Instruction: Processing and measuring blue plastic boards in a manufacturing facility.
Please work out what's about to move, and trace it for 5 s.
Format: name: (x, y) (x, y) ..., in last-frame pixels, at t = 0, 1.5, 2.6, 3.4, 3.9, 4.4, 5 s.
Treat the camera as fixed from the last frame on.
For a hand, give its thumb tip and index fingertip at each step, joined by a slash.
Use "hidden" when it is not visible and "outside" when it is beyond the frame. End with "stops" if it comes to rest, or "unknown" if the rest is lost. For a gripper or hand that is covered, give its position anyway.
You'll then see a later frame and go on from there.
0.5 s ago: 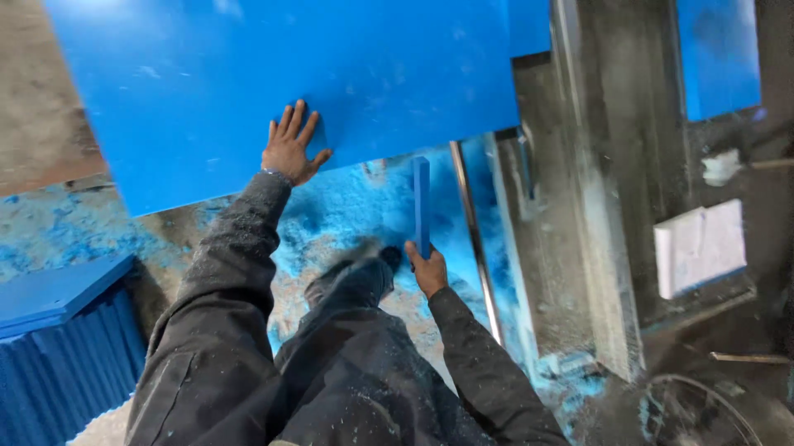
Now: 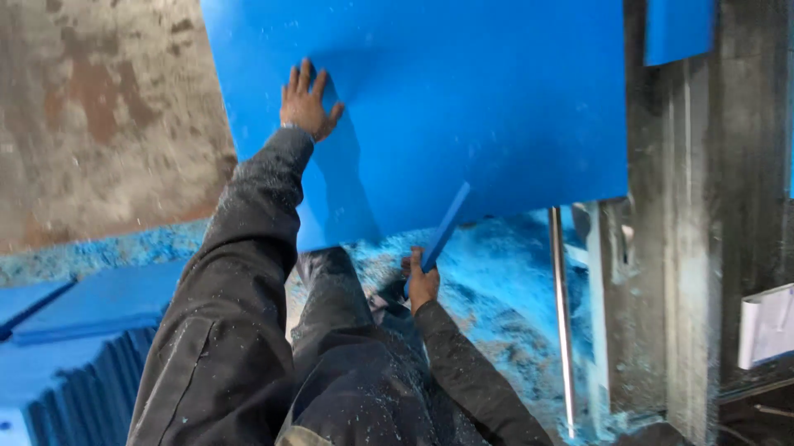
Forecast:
large blue plastic board: (416, 62) (346, 138) (369, 129) (337, 164) (371, 186) (393, 211) (369, 215)
narrow blue plastic strip: (440, 238) (435, 281) (450, 293) (430, 337) (479, 363) (496, 385) (492, 389)
rusty metal sliding table: (118, 111) (118, 111) (136, 263) (88, 309) (120, 319) (156, 339) (163, 348)
left hand: (340, 103)/(322, 66) (151, 208)/(122, 238) (136, 259)/(160, 240) (123, 292)/(147, 273) (148, 300)/(168, 279) (167, 316)/(191, 301) (154, 300)/(136, 323)
right hand: (414, 254)/(415, 250) (419, 271)/(414, 274) (430, 284)/(427, 279) (420, 324)/(418, 321) (463, 352)/(455, 344) (490, 374)/(473, 371) (496, 382)/(483, 384)

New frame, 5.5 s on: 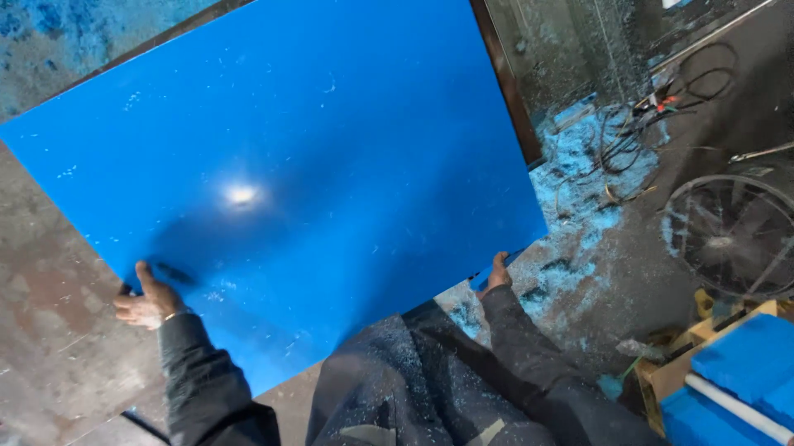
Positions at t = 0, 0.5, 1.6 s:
large blue plastic board: (295, 167) (319, 149) (322, 150)
narrow blue plastic strip: (502, 264) (530, 246) (532, 240)
left hand: (142, 257)/(122, 287) (179, 248)/(162, 270) (177, 246)/(165, 266)
right hand: (508, 244)/(493, 250) (531, 238)/(517, 243) (528, 230)/(516, 233)

